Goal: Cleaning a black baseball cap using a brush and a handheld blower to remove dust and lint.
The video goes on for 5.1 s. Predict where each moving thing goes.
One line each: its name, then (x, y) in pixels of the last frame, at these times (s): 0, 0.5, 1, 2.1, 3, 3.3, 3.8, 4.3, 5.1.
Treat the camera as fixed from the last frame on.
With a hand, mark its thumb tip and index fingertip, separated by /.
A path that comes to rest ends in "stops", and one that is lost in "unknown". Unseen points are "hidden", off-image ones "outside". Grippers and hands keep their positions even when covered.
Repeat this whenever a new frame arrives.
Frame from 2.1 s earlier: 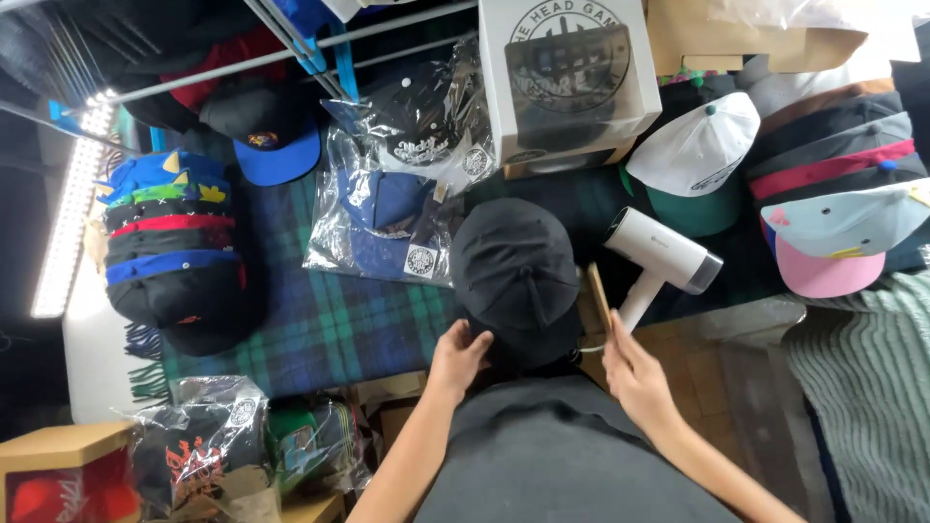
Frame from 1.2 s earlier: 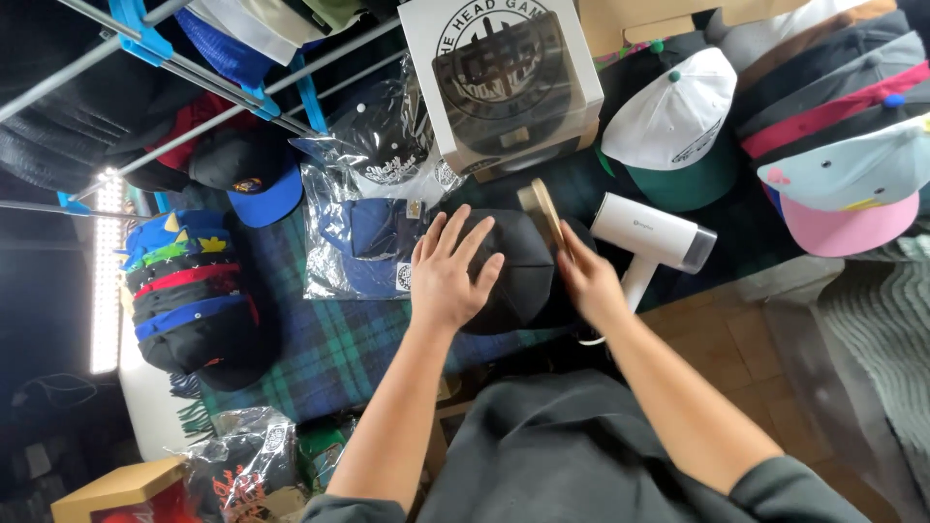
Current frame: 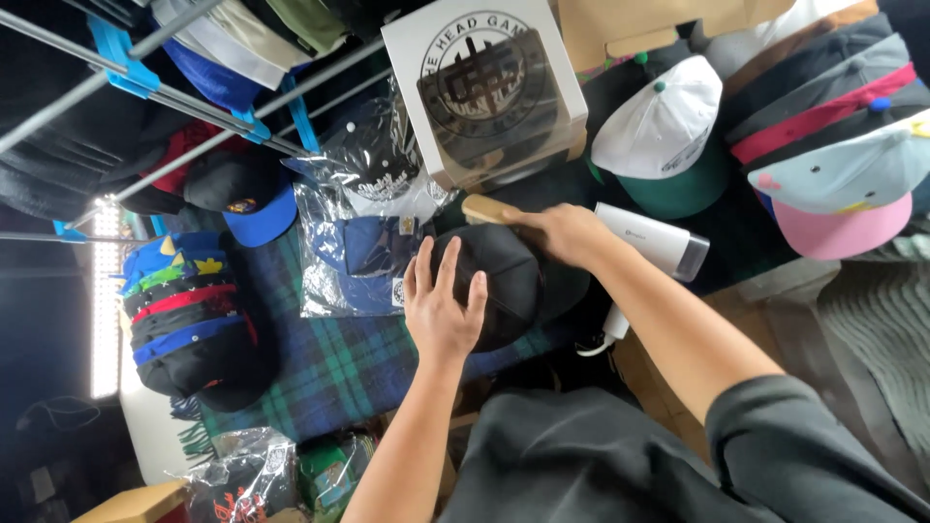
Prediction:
black baseball cap with orange lettering: (504, 283) (494, 277) (494, 288) (488, 300) (494, 288) (513, 294) (499, 305) (484, 302) (494, 326)
wooden brush: (494, 212) (588, 279) (558, 322) (557, 334) (522, 216) (577, 256) (539, 216) (498, 283) (402, 320)
left hand: (481, 276)/(457, 245) (481, 273)/(457, 242) (477, 274)/(454, 242) (462, 286)/(451, 252) (492, 271)/(462, 241) (504, 288)/(501, 242) (495, 283)/(471, 232) (463, 353)/(459, 336) (473, 367)/(477, 357)
right hand: (541, 233)/(516, 222) (621, 326)/(605, 289) (565, 374)/(572, 334) (563, 375)/(569, 345) (554, 260)/(547, 230) (609, 300)/(599, 267) (570, 257)/(557, 228) (548, 302)/(531, 275) (414, 311)/(428, 310)

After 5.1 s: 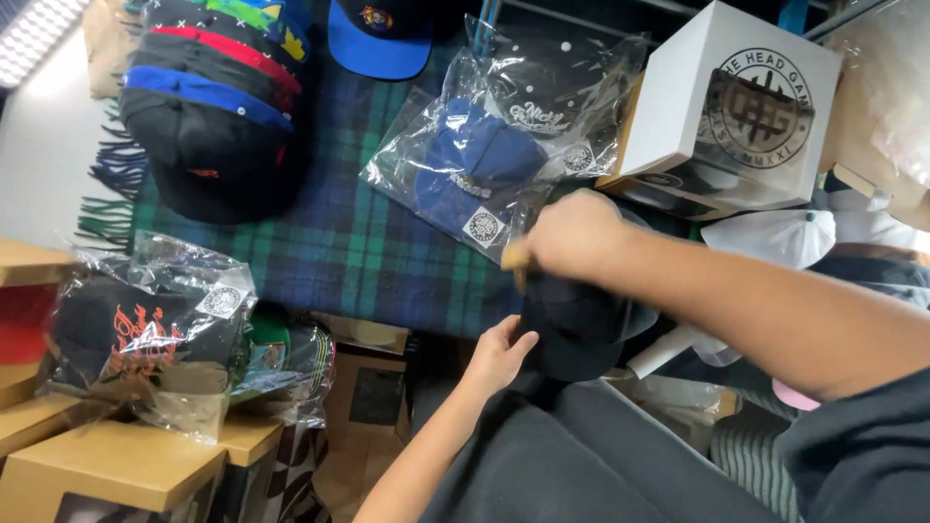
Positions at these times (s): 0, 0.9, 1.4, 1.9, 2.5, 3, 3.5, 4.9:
black baseball cap with orange lettering: (577, 312) (577, 287) (581, 286) (575, 287) (585, 281) (583, 284) (625, 298) (579, 320)
wooden brush: (516, 256) (656, 242) (663, 365) (648, 272) (650, 259) stops
left hand: (532, 337)/(534, 330) (537, 331)/(525, 326) (545, 329)/(542, 332) (535, 334)/(532, 325) (523, 298)/(529, 243) (522, 306)/(521, 248) (556, 301)/(559, 243) (526, 285)/(527, 282)
right hand: (543, 256)/(549, 263) (660, 294)/(660, 268) (655, 411)/(655, 382) (634, 306)/(645, 292) (618, 333)/(639, 288) (637, 319)/(650, 267) (687, 305)/(691, 266) (644, 291)/(641, 285)

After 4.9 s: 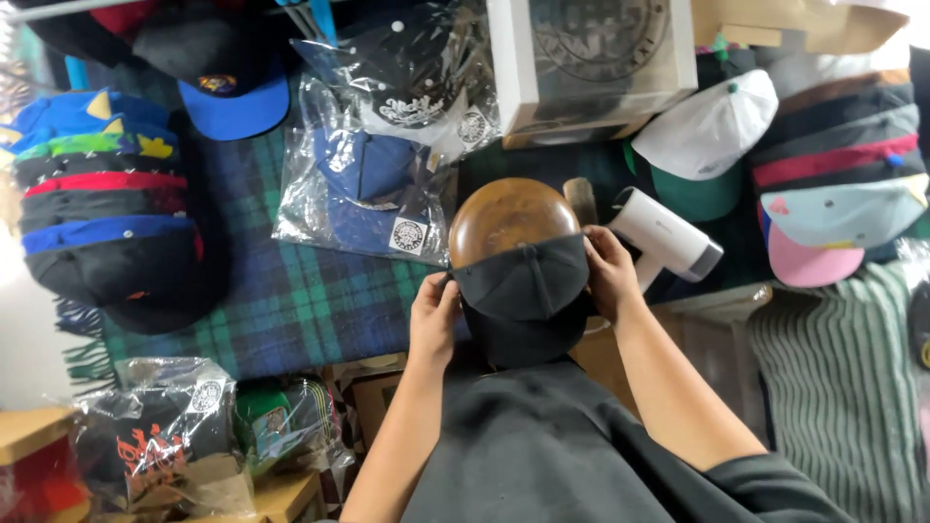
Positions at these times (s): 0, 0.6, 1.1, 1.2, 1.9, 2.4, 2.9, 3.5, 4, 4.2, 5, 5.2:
black baseball cap with orange lettering: (523, 296) (530, 297) (527, 313) (521, 322) (542, 316) (540, 226) (205, 169) (235, 82) (211, 84) (231, 75) (214, 80) (214, 80)
left hand: (455, 284)/(456, 280) (447, 281)/(471, 280) (451, 292)/(473, 301) (450, 287)/(472, 302) (466, 266)/(494, 285) (479, 312)/(478, 311) (226, 250)/(231, 243) (233, 147)/(235, 155) (254, 159)/(228, 152) (253, 153)/(243, 160) (183, 317)/(168, 319) (159, 327)/(162, 342)
right hand: (582, 241)/(579, 235) (594, 255)/(570, 257) (611, 276)/(586, 267) (622, 299)/(603, 283) (613, 322)/(612, 298) (589, 263)/(582, 236) (388, 193)/(379, 168) (387, 164)/(398, 128) (400, 161)/(407, 127) (385, 167)/(376, 125) (447, 154)/(426, 119) (439, 145)/(423, 111)

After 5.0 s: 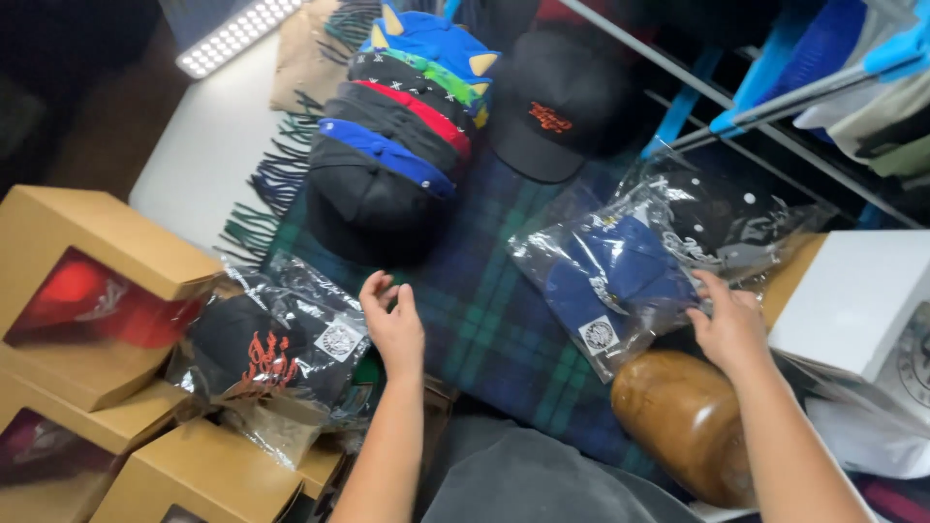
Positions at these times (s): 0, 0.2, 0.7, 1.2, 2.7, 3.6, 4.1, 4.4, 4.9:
black baseball cap with small red logo: (375, 206) (375, 206) (378, 200) (490, 280) (723, 467) (708, 454) (710, 457) (703, 450) (685, 468)
wooden brush: (753, 432) (753, 432) (753, 432) (753, 432) (753, 432) (729, 415) (752, 484) (729, 488) (653, 400)
left hand: (404, 286)/(383, 274) (371, 274)/(340, 273) (342, 237)/(311, 244) (411, 319)/(405, 306) (658, 470)/(645, 436) (652, 491)/(633, 452) (657, 491)/(638, 461) (644, 487)/(629, 470) (622, 474)/(612, 468)
right hand: (694, 314)/(699, 275) (699, 306)/(704, 269) (621, 301)/(620, 269) (587, 300)/(581, 279) (848, 488)/(836, 457) (692, 465)/(724, 445) outside outside/(794, 520) (692, 398)/(702, 414)

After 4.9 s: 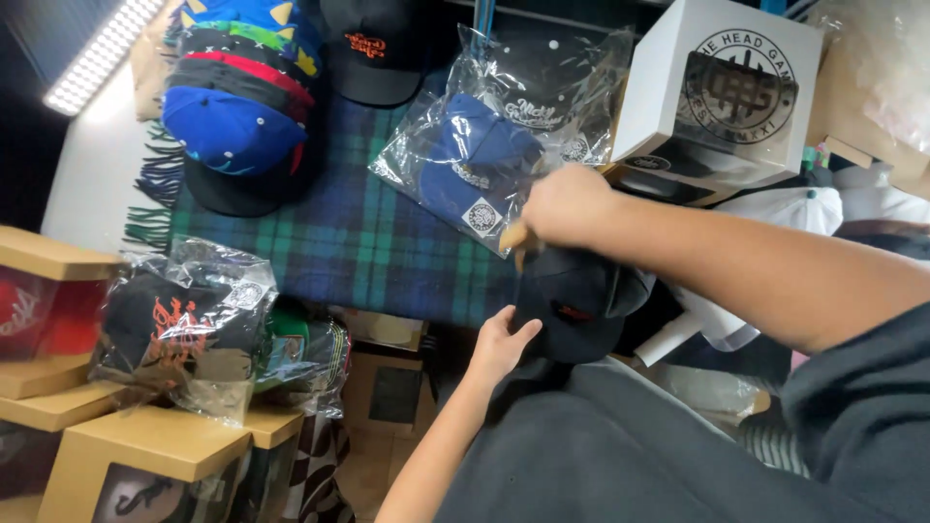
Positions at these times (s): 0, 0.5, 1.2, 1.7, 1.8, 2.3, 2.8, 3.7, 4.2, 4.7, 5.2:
black baseball cap with small red logo: (581, 298) (583, 274) (586, 275) (618, 269) (625, 273) (646, 261) (651, 270) (624, 280) (607, 280) (612, 271) (611, 269)
wooden brush: (514, 237) (663, 252) (648, 218) (631, 324) (648, 281) (632, 320) (624, 187) (619, 326) (634, 314) (513, 304) (595, 372)
left hand: (528, 325)/(522, 326) (537, 320)/(518, 317) (545, 323)/(532, 305) (581, 251)/(574, 213) (617, 244)/(614, 204) (651, 247)/(652, 203) (649, 253)/(651, 207) (634, 258)/(650, 213) (638, 256)/(651, 216) (637, 247)/(642, 204) (589, 205)/(593, 176)
right hand: (540, 217)/(556, 230) (683, 301)/(687, 274) (678, 270)/(672, 261) (644, 364)/(643, 345) (654, 322)/(656, 304) (663, 357)/(656, 335) (661, 208)/(644, 198) (605, 373)/(629, 349) (607, 358)/(633, 335) (529, 330)/(510, 302) (625, 421)/(620, 399)

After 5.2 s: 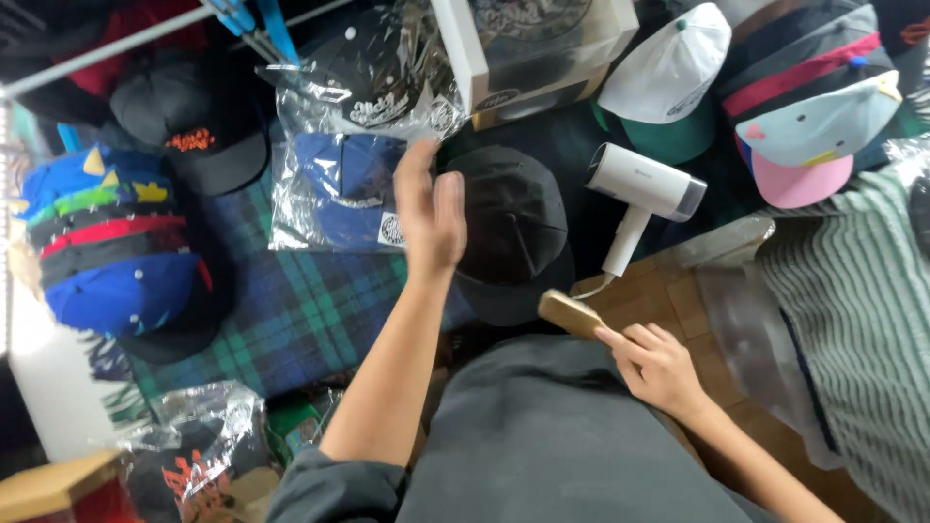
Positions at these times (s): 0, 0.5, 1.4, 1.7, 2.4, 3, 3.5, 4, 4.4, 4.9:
wooden brush: (571, 314) (449, 291) (578, 273) (542, 251) (507, 170) (452, 291) (551, 158) (535, 142) (581, 271) (518, 321)
left hand: (455, 183)/(442, 153) (503, 311)/(496, 304) (502, 315)/(491, 304) (505, 314)/(492, 304) (503, 319)/(494, 307) (500, 324)/(492, 313) (496, 320)/(492, 313) stops
right hand: (617, 347)/(601, 331) (518, 301)/(489, 300) (641, 278)/(607, 286) (613, 268)/(587, 263) (568, 182)/(554, 166) (475, 271)/(487, 268) (596, 213)/(577, 184) (566, 190)/(563, 163) (590, 321)/(599, 288) (543, 365)/(537, 344)

